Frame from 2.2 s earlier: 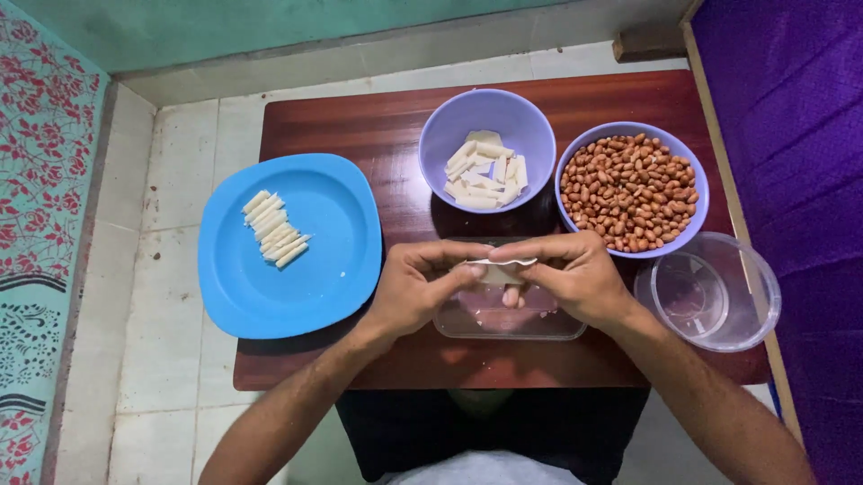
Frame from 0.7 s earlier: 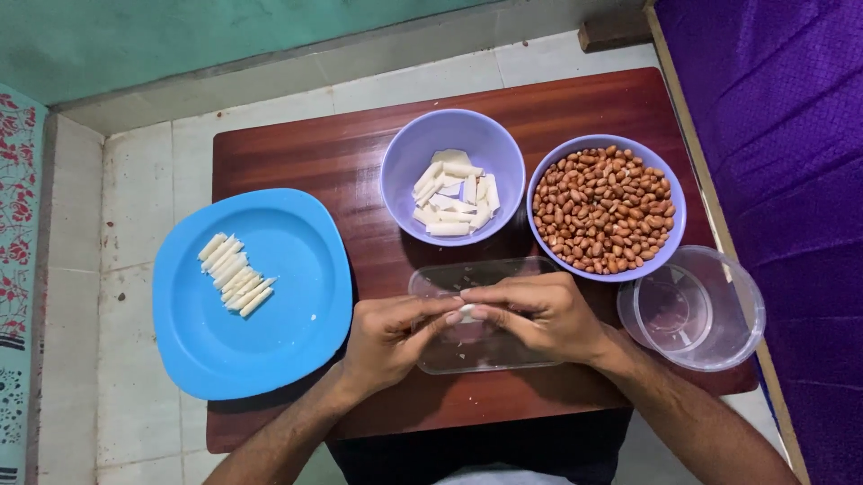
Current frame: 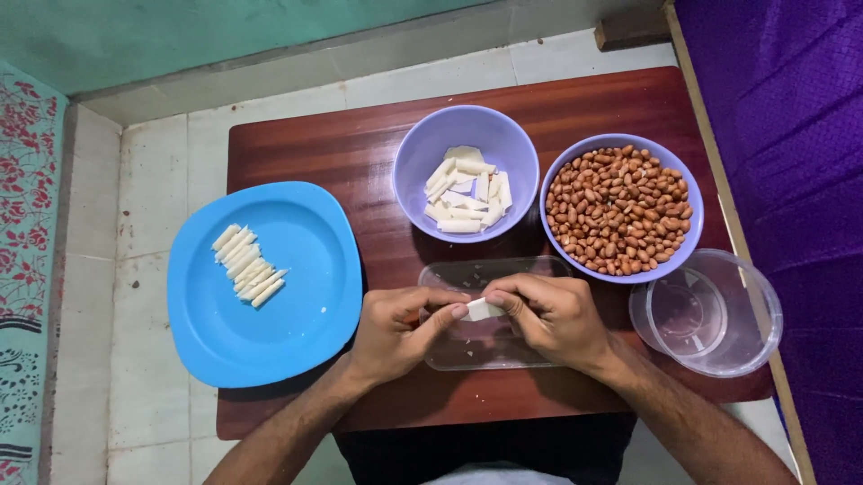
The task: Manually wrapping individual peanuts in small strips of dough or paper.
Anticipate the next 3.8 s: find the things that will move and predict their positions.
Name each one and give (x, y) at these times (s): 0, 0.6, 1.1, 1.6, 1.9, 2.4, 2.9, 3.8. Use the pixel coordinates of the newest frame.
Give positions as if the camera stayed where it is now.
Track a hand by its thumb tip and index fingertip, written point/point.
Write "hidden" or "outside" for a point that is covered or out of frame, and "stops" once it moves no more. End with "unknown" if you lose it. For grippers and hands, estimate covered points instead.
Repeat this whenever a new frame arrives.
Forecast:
thin white dough wrapper: (481, 310) (481, 291) (480, 298) (481, 295) (469, 298) (481, 294) (482, 294) (476, 304)
right hand: (494, 291)/(481, 296) (492, 301)/(487, 273) (486, 302)/(484, 302) (495, 300)/(488, 293) (498, 298)/(491, 291) (505, 287)/(494, 286) (504, 285)/(494, 284) (499, 294)/(494, 300)

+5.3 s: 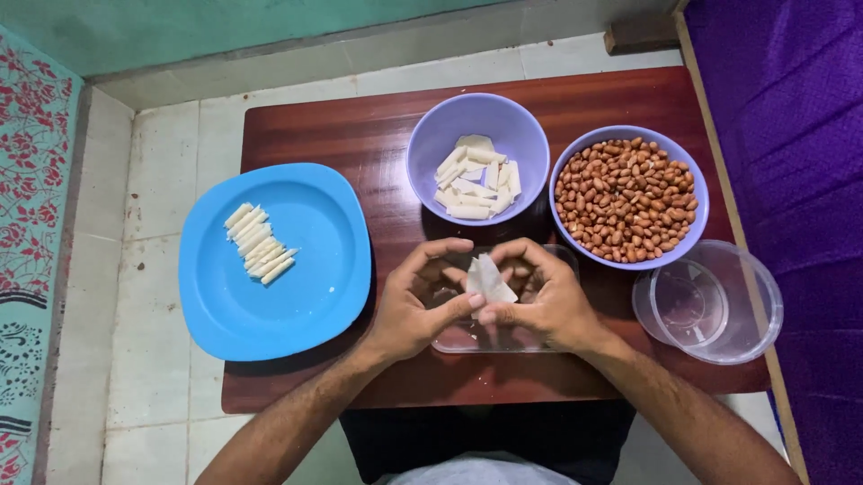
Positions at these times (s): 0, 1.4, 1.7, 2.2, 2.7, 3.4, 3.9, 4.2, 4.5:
thin white dough wrapper: (487, 282) (475, 283) (475, 281) (465, 279) (473, 280) (479, 280) (481, 288) (489, 283) (493, 281)
left hand: (483, 305)/(469, 242) (483, 300)/(481, 273) (475, 290)/(475, 275) (468, 283)/(469, 269) (459, 287)/(470, 263) (482, 302)/(482, 264) (463, 279)/(460, 248) (465, 284)/(462, 272) (457, 286)/(463, 274)
right hand: (486, 314)/(493, 265) (497, 295)/(490, 275) (500, 293)/(494, 273) (490, 299)/(481, 281) (492, 305)/(482, 292) (501, 289)/(497, 274) (505, 295)/(504, 253) (504, 292)/(504, 252) (511, 287)/(504, 280)

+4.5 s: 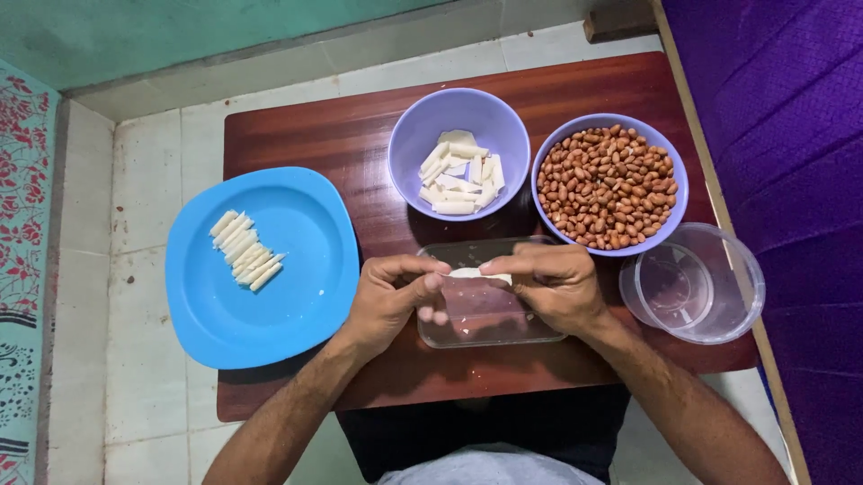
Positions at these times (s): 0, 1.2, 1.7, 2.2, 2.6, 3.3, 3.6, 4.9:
thin white dough wrapper: (475, 273) (466, 264) (471, 264) (470, 260) (466, 267) (473, 285) (471, 286) (466, 294)
left hand: (440, 281)/(446, 268) (437, 293)/(435, 279) (454, 304)/(446, 281) (448, 293)/(440, 280) (449, 297)/(442, 295) (454, 294)/(457, 258) (451, 285)/(455, 273) (455, 288)/(461, 277)
right hand: (492, 278)/(485, 272) (493, 282)/(493, 282) (492, 282)/(495, 283) (490, 278)/(493, 279) (497, 277)/(489, 271) (494, 283)/(489, 239) (489, 281)/(483, 266) (476, 298)/(467, 268)

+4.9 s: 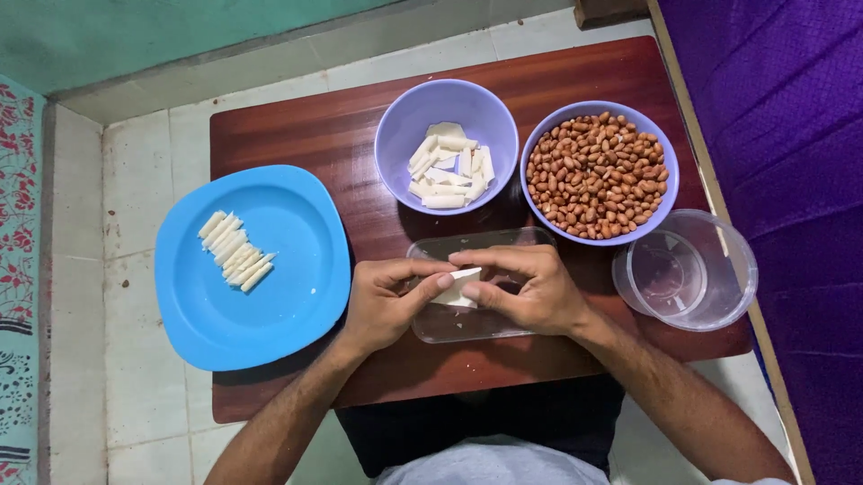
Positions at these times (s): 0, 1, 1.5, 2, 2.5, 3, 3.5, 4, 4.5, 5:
thin white dough wrapper: (458, 287) (458, 291) (446, 283) (461, 280) (454, 289) (462, 278) (458, 270) (479, 275) (474, 289) (479, 287)
left hand: (447, 281)/(454, 270) (449, 280)/(453, 268) (435, 268)/(440, 264) (451, 276)/(457, 265) (440, 268)/(445, 255) (443, 275)/(445, 252) (442, 258)/(441, 251) (459, 285)/(462, 285) (457, 315)/(463, 318) (474, 320)/(466, 315)
right hand: (468, 291)/(458, 262) (470, 282)/(460, 270) (463, 292)/(457, 259) (477, 264)/(465, 262) (471, 276)/(464, 264) (475, 281)/(470, 260) (477, 281)/(472, 261) (489, 266)/(481, 258) (501, 288)/(483, 267) (484, 315)/(488, 298)

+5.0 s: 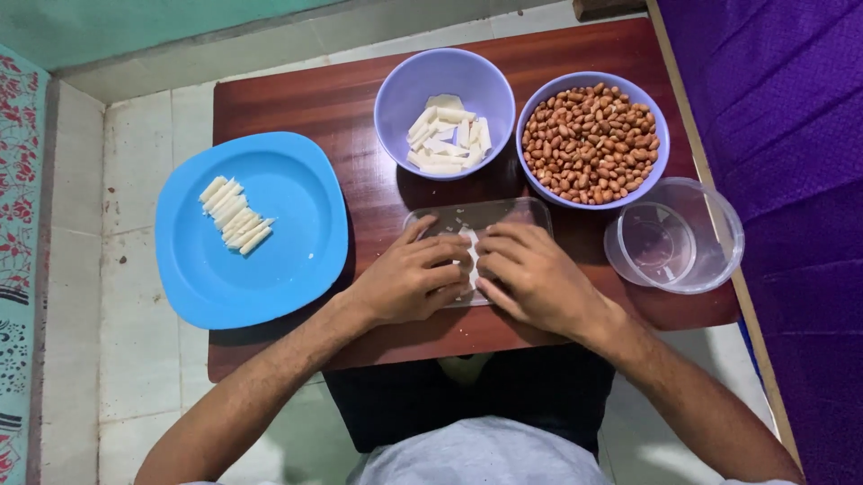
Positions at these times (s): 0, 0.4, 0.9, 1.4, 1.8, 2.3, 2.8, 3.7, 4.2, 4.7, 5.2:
thin white dough wrapper: (471, 253) (473, 256) (468, 250) (462, 248) (461, 247) (462, 237) (468, 252) stops
left hand: (464, 286)/(457, 281) (460, 281)/(456, 277) (472, 289)/(466, 273) (447, 249)/(453, 241) (447, 240)/(449, 239) (451, 251)/(456, 241) (448, 261)/(442, 257) (460, 269)/(448, 266) (459, 270)/(452, 267) (456, 292)/(456, 278) (458, 289)/(441, 284)
right hand: (475, 280)/(478, 263) (485, 280)/(483, 260) (477, 268)/(469, 259) (471, 243)/(471, 229) (467, 266)/(466, 251) (457, 284)/(455, 255) (481, 274)/(488, 253) (471, 269)/(484, 270) (480, 283)/(476, 267) (487, 275)/(496, 270) (483, 285)/(471, 269)

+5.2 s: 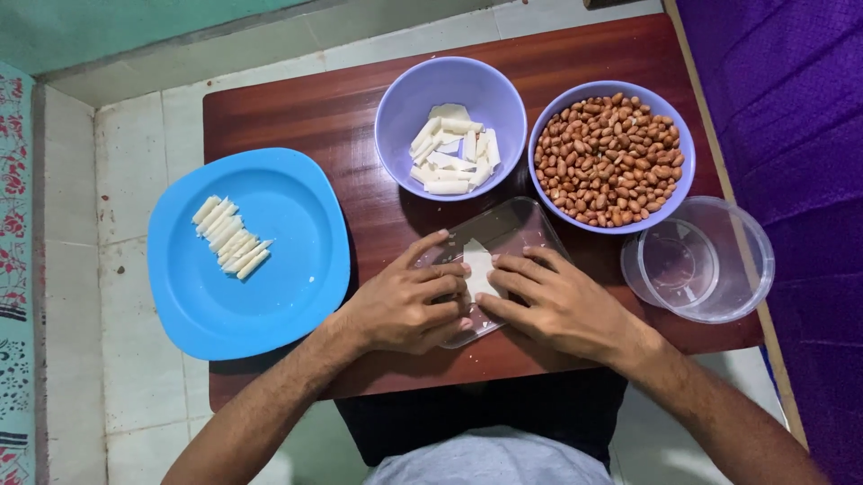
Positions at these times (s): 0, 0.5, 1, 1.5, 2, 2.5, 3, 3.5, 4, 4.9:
thin white dough wrapper: (479, 269) (477, 268) (495, 264) (496, 272) (473, 277) (477, 271) (480, 286) (485, 284) (482, 283) (469, 280)
left hand: (468, 315)/(450, 309) (471, 311)/(454, 307) (447, 295)/(442, 279) (478, 315)/(480, 289) (470, 298)/(466, 263) (479, 296)/(477, 251) (478, 299)/(475, 266) (475, 303)/(485, 257) (458, 303)/(487, 250) (456, 306)/(460, 261)
right hand: (495, 310)/(482, 295) (497, 302)/(487, 286) (526, 275)/(510, 218) (500, 286)/(490, 234) (498, 300)/(491, 272) (488, 286)/(477, 264) (490, 301)/(477, 283) (509, 303)/(501, 291) (616, 167)/(617, 151) (496, 287)/(501, 281)

